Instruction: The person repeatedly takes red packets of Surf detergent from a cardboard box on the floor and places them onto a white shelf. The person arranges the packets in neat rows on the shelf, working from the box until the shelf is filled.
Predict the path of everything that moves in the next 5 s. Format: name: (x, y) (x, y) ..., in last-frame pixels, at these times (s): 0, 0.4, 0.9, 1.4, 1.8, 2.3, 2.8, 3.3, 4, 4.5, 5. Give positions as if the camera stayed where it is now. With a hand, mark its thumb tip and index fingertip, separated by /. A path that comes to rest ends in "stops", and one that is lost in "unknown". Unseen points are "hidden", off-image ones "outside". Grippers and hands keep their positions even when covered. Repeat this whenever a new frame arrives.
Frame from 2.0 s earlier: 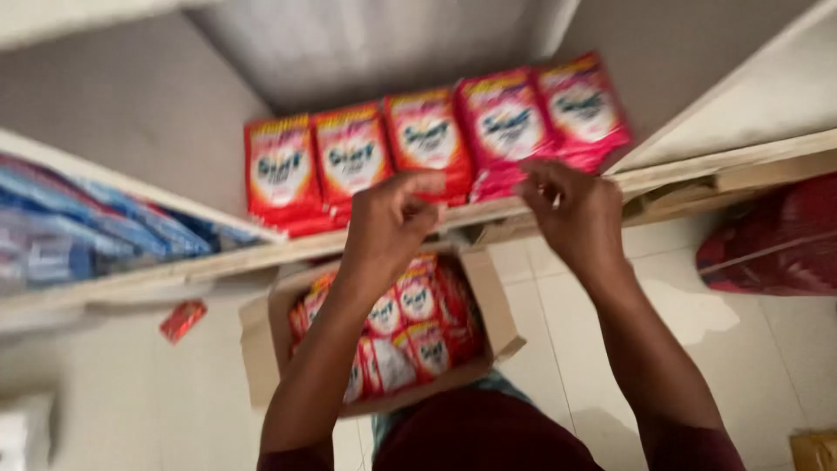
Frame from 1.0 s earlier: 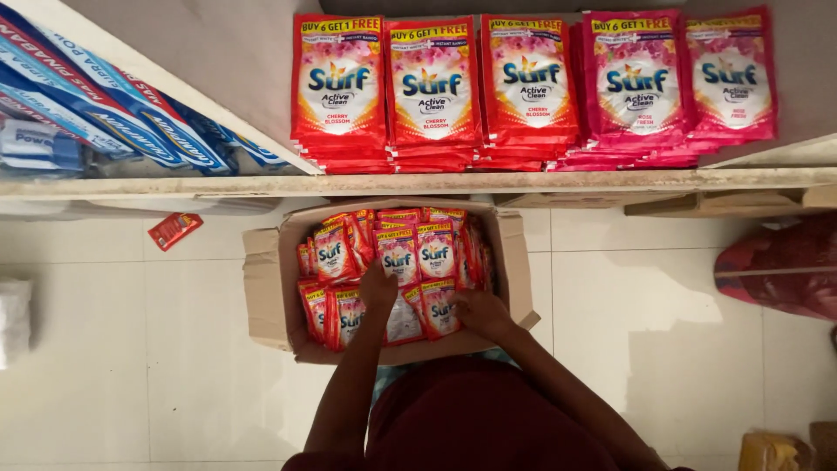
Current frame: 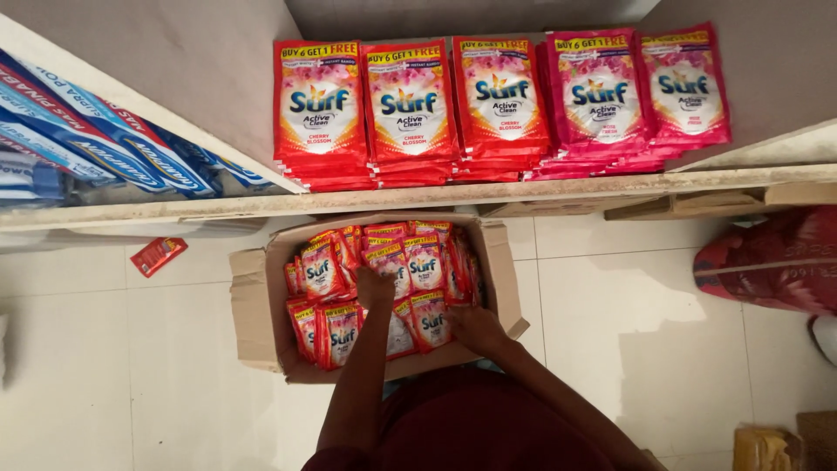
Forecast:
pink Surf detergent packet: (387, 268) (401, 273) (423, 282) (439, 292) (448, 293) (459, 290) (461, 288) (470, 279) (691, 25) (668, 65) (672, 61)
left hand: (393, 272)/(366, 269) (408, 277)/(393, 278) (417, 301)/(415, 277) (421, 286)/(415, 270) (414, 270)/(426, 261) (414, 266)/(437, 259) (413, 257)/(428, 254) (444, 278)/(440, 261) (662, 28)/(657, 3) (657, 49)/(640, 25) (661, 26)/(658, 7)
right hand: (449, 320)/(445, 313) (444, 302)/(450, 290) (437, 293)/(436, 283) (444, 297)/(443, 282) (448, 310)/(447, 299) (461, 302)/(458, 289) (456, 284)/(452, 278) (464, 273)/(460, 269) (706, 20)/(730, 11) (730, 26)/(729, 24) (693, 45)/(698, 37)

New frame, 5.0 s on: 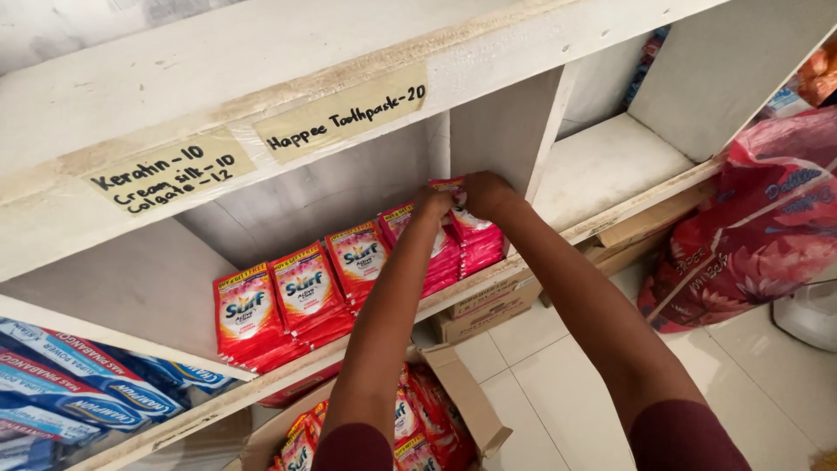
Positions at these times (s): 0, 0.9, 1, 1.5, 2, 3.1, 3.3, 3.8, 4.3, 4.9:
pink Surf detergent packet: (327, 432) (327, 432) (327, 432) (327, 432) (327, 432) (336, 438) (334, 439) (344, 443) (360, 453) (375, 431)
left hand: (453, 195)/(448, 187) (435, 201)/(444, 185) (439, 189)/(444, 180) (372, 333)/(378, 320) outside (367, 458)/(356, 468) (365, 456)/(349, 452) (363, 463)/(364, 455) (369, 469)/(367, 460) (383, 451)/(377, 436)
right hand: (467, 200)/(470, 194) (468, 224)/(469, 207) (470, 223)/(471, 210) (429, 345)/(427, 336) (433, 458)/(429, 459) outside (395, 456)/(390, 456) (381, 449)/(384, 442) (391, 456)/(388, 454) (390, 440)/(390, 434)

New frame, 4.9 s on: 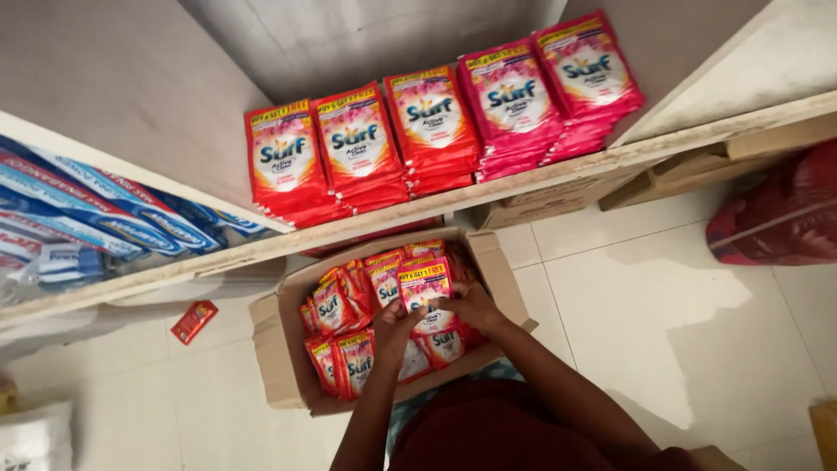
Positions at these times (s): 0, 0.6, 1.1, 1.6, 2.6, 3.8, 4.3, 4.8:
pink Surf detergent packet: (426, 296) (507, 164) (522, 65) (526, 76) (525, 94) stops
pink Surf detergent packet: (426, 275) (426, 275) (426, 275) (426, 275) (426, 275) (430, 286) (432, 288) (431, 296)
left hand: (424, 310)/(419, 295) (483, 177)/(476, 157) (507, 79)/(485, 51) (512, 100)/(482, 45) (414, 210)/(403, 167) (434, 302)/(413, 300) (444, 296)/(422, 300) (441, 304)/(428, 291)
right hand: (433, 302)/(431, 296) (522, 165)/(516, 153) (550, 62)/(546, 34) (550, 77)/(559, 35) (537, 189)/(539, 165) (471, 321)/(469, 315) (469, 326)/(464, 320) (455, 302)/(455, 288)

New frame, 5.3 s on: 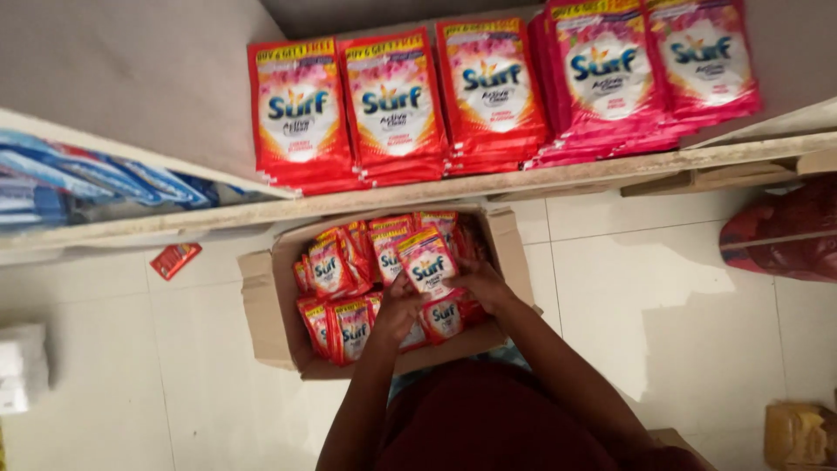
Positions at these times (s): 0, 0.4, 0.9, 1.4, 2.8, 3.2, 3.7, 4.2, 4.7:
pink Surf detergent packet: (428, 264) (435, 281) (479, 237) (670, 13) (688, 16) (701, 18) (711, 24) (734, 8) (747, 34)
left hand: (429, 297)/(425, 267) (433, 305)/(427, 271) (476, 259)/(464, 224) (671, 33)/outside (693, 11)/outside outside (677, 151)/(679, 134) (537, 269)/(549, 252) (399, 265)/(403, 257)
right hand: (445, 282)/(445, 269) (446, 283)/(442, 277) (499, 242)/(493, 226) (725, 5)/outside outside outside (687, 9)/outside outside (515, 277)/(503, 280)

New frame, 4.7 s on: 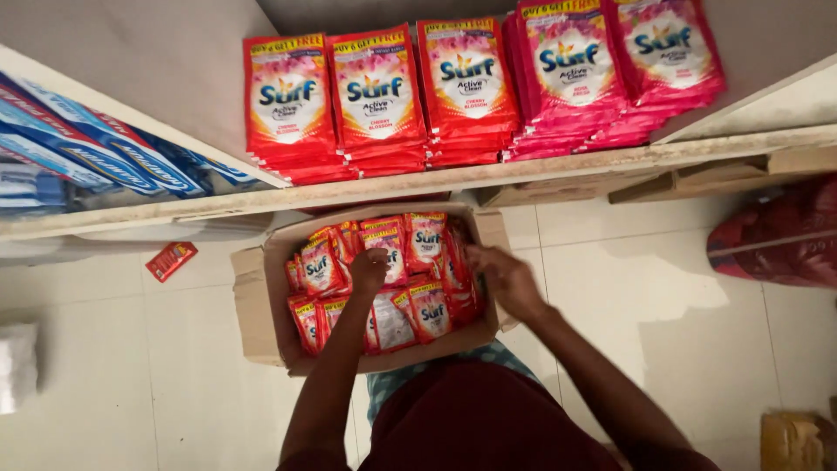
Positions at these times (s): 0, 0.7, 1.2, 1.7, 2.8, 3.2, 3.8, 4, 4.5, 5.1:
red Surf detergent packet: (430, 310) (430, 310) (420, 298) (422, 301) (441, 298) (434, 321) (450, 355) (459, 344) (470, 329) (454, 323)
left hand: (385, 258)/(389, 251) (404, 315)/(402, 313) (414, 302)/(404, 297) (408, 293)/(400, 288) (438, 298)/(421, 263) (439, 337)/(412, 285) (447, 358)/(415, 308) (452, 352)/(445, 314) (459, 334)/(448, 300) (439, 302)/(440, 289)
right hand: (488, 261)/(477, 264) (447, 335)/(442, 328) (444, 330)/(443, 320) (442, 310)/(441, 289) (450, 313)/(447, 305) (455, 322)/(456, 323) (455, 364)/(453, 348) (466, 348)/(462, 339) (477, 333)/(468, 315) (465, 290)/(458, 275)

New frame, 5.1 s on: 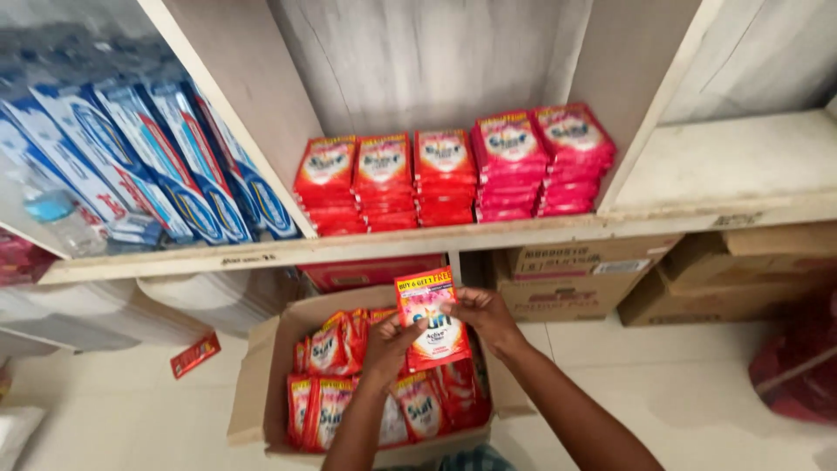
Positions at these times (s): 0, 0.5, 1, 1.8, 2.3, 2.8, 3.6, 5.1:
red Surf detergent packet: (432, 319) (431, 140) (438, 142) (441, 150) (432, 150) (427, 166) stops
red Surf detergent packet: (381, 322) (381, 322) (381, 322) (381, 322) (381, 322) (381, 322) (381, 322) (399, 350)
left hand: (424, 321)/(426, 313) (415, 143)/(408, 130) (422, 151)/(419, 137) (426, 152)/(418, 147) (406, 138)/(412, 134) (341, 238)/(342, 229) (406, 393)/(399, 383) (401, 380)/(386, 348)
right hand: (446, 308)/(441, 298) (451, 120)/(458, 126) (468, 123)/(477, 123) (467, 125)/(474, 124) (440, 168)/(436, 159) (448, 198)/(444, 190) (439, 416)/(433, 416) (410, 364)/(410, 352)

